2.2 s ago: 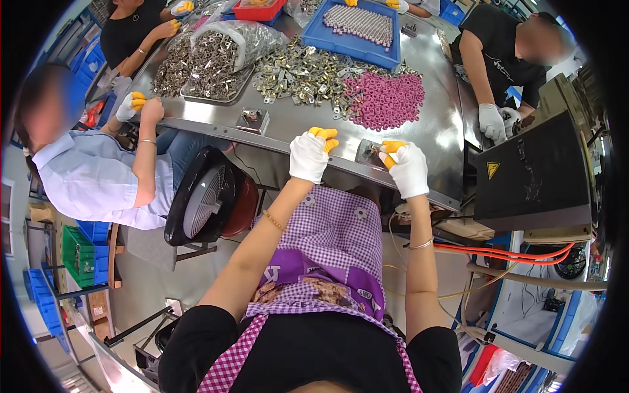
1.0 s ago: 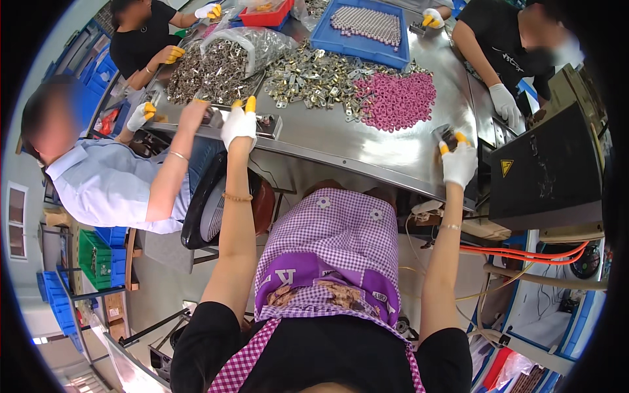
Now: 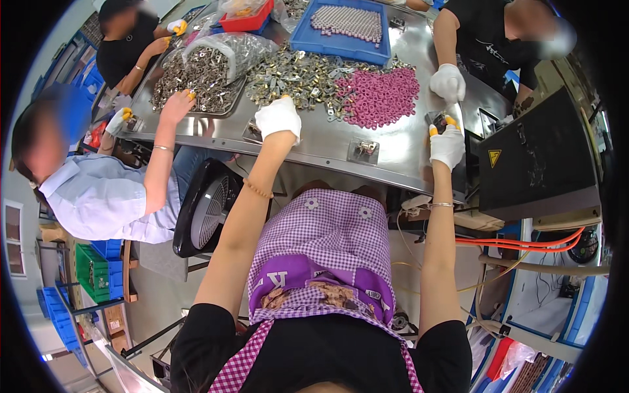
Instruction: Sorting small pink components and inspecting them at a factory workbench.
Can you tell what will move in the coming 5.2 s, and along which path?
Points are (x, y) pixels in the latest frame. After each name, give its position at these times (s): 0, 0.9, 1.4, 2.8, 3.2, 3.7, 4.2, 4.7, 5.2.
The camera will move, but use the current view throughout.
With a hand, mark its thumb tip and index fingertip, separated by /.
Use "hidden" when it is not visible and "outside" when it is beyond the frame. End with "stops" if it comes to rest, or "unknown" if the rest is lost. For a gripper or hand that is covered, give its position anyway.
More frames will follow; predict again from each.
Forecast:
square metal assembly jig: (364, 151) (364, 151) (364, 151) (371, 154) (432, 128) (445, 129) (443, 121) hidden hidden
square metal assembly jig: (254, 132) (254, 132) (254, 132) (254, 132) (254, 132) (254, 132) (254, 132) (254, 132) (272, 137)
square metal assembly jig: hidden hidden hidden (226, 129) (226, 129) (226, 129) (226, 129) (226, 129) (249, 134)
left hand: (289, 117)/(284, 115) (327, 140)/(324, 132) (329, 138)/(324, 132) (358, 150)/(354, 144) (382, 315)/(406, 292) (354, 371)/(389, 373) (386, 357)/(421, 354) (215, 114)/(209, 118) (238, 115)/(232, 118)
right hand: (435, 128)/(445, 128) (424, 121)/(431, 119) (392, 138)/(395, 131) (386, 167)/(387, 145) (437, 138)/(447, 131) (439, 130)/(451, 125) (443, 124)/(456, 122) (414, 120)/(416, 115) (414, 123)/(416, 119)

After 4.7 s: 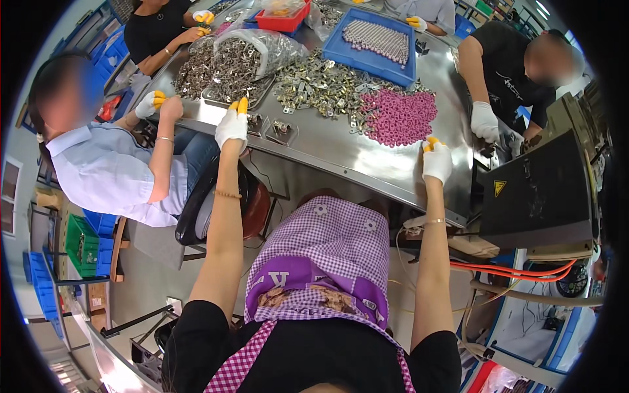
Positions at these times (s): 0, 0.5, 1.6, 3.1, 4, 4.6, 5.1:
square metal assembly jig: (281, 132) (297, 138) (374, 165) (422, 170) (461, 148) hidden hidden
square metal assembly jig: (255, 124) (275, 132) (347, 154) (347, 154) (347, 154) (347, 154) (382, 168)
left hand: (240, 107)/(233, 110) (265, 112)/(256, 114) (338, 113)/(338, 106) (327, 138)/(320, 133) (318, 120)/(312, 116) (333, 127)/(331, 118) (362, 177)/(360, 162)
right hand: (428, 145)/(430, 141) (428, 148)/(430, 144) (378, 168)/(376, 161) (425, 184)/(433, 166) (450, 153)/(460, 152) (420, 154)/(422, 154) (387, 169)/(387, 160)

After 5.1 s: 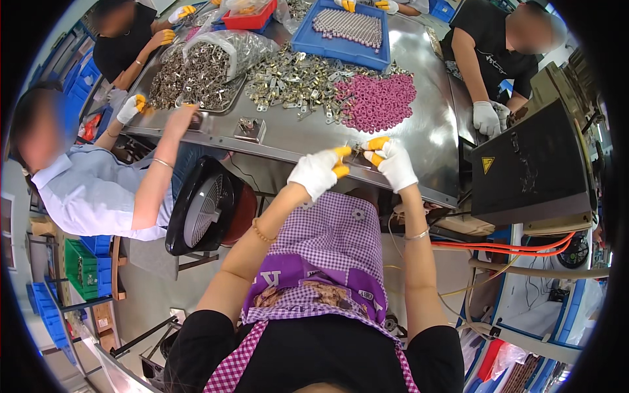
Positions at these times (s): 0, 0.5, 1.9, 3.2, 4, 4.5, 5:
square metal assembly jig: (362, 155) (365, 158) (435, 133) hidden hidden hidden hidden
left hand: (343, 166)/(340, 151) (355, 148)/(349, 144) (306, 125)/(300, 119) (277, 116)/(277, 108) (279, 119)/(278, 110) (285, 120)/(286, 112) (290, 122)/(290, 114)
right hand: (368, 155)/(368, 146) (366, 160)/(368, 149) (431, 136)/(441, 134) (400, 152)/(406, 157) (409, 152)/(410, 153) stops

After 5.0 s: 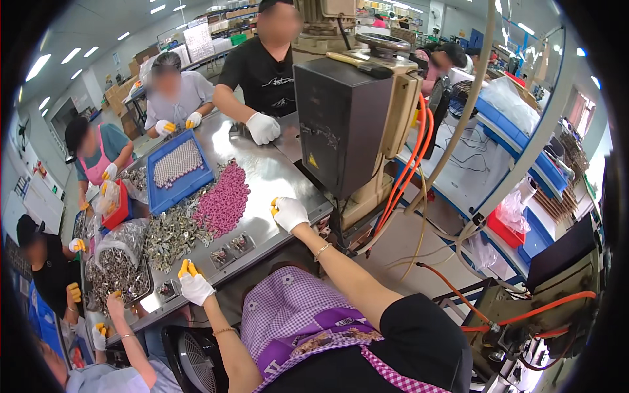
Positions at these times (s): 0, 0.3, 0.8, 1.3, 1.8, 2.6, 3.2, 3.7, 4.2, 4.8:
square metal assembly jig: (242, 244) (242, 244) (245, 240) (241, 248) (238, 242) (240, 242) (261, 232) (276, 179) (268, 184) (272, 183)
left hand: (191, 265)/(187, 260) (197, 268)/(192, 264) (231, 259)/(216, 249) (248, 264)/(232, 249) (231, 245)/(225, 242) (227, 248)/(226, 245) (219, 254)/(217, 250) (231, 255)/(227, 251) (191, 255)/(187, 251) (189, 254)/(188, 249)
right hand: (276, 211)/(277, 208) (283, 211)/(281, 209) (245, 231)/(244, 225) (245, 243)/(243, 241) (245, 245)/(240, 239) (247, 248)/(241, 237) (270, 236)/(261, 224) (281, 184)/(286, 174) (271, 190)/(276, 187) (274, 189)/(280, 184)

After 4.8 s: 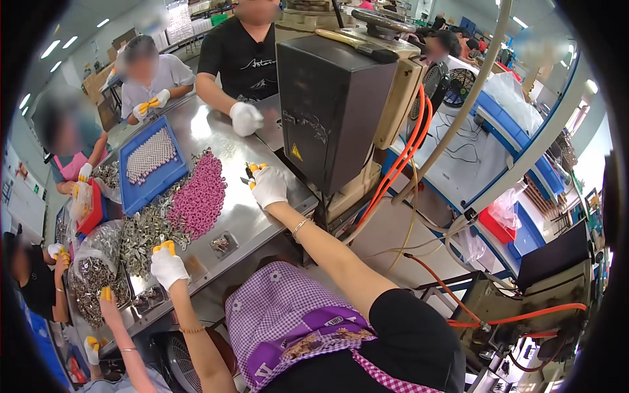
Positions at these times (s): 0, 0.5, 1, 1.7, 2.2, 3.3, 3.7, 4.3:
square metal assembly jig: (223, 244) (223, 244) (223, 244) (223, 244) (223, 244) (220, 246) (220, 248) (242, 207)
left hand: (167, 256)/(166, 250) (198, 263)/(195, 255) (199, 261)/(194, 255) (205, 256)/(197, 252) (206, 255)/(199, 251) (215, 248)/(207, 240) (216, 241)/(215, 242) (128, 292)/(120, 298)
right hand: (254, 181)/(260, 175) (254, 181)/(260, 174) (257, 165)/(265, 159) (234, 182)/(233, 177) (234, 181)/(235, 176) (233, 237)/(227, 233) (236, 239)/(225, 228) (261, 210)/(257, 195)

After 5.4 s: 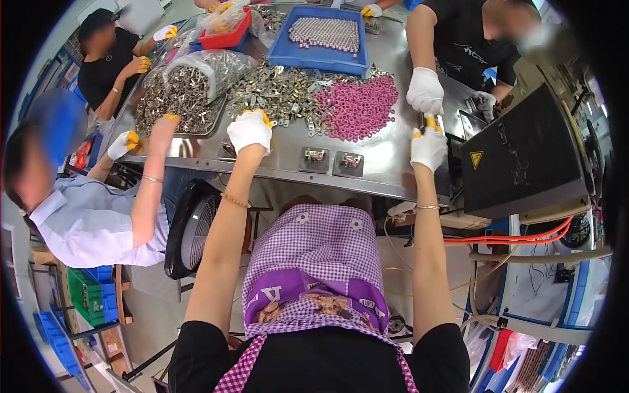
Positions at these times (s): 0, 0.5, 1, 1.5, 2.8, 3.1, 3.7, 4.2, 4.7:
square metal assembly jig: (349, 164) (349, 164) (353, 165) (358, 157) (420, 127) (425, 130) hidden hidden hidden
square metal assembly jig: (314, 159) (314, 159) (314, 159) (314, 159) (314, 159) (314, 159) (314, 159) (314, 159) (351, 165)
left hand: (265, 125)/(259, 124) (297, 135)/(293, 124) (347, 186)/(339, 170) (346, 149)/(340, 147) (306, 132)/(300, 123) (283, 125)/(283, 123) (310, 150)/(308, 151) (321, 161)/(316, 153) (335, 152)/(334, 151)
right hand: (418, 132)/(428, 127) (396, 137)/(399, 137) (361, 167)/(359, 158) (359, 164)/(359, 154) (420, 135)/(430, 133) (419, 135)/(429, 135) (403, 120)/(409, 116) (390, 137)/(391, 132) (364, 167)/(360, 159)

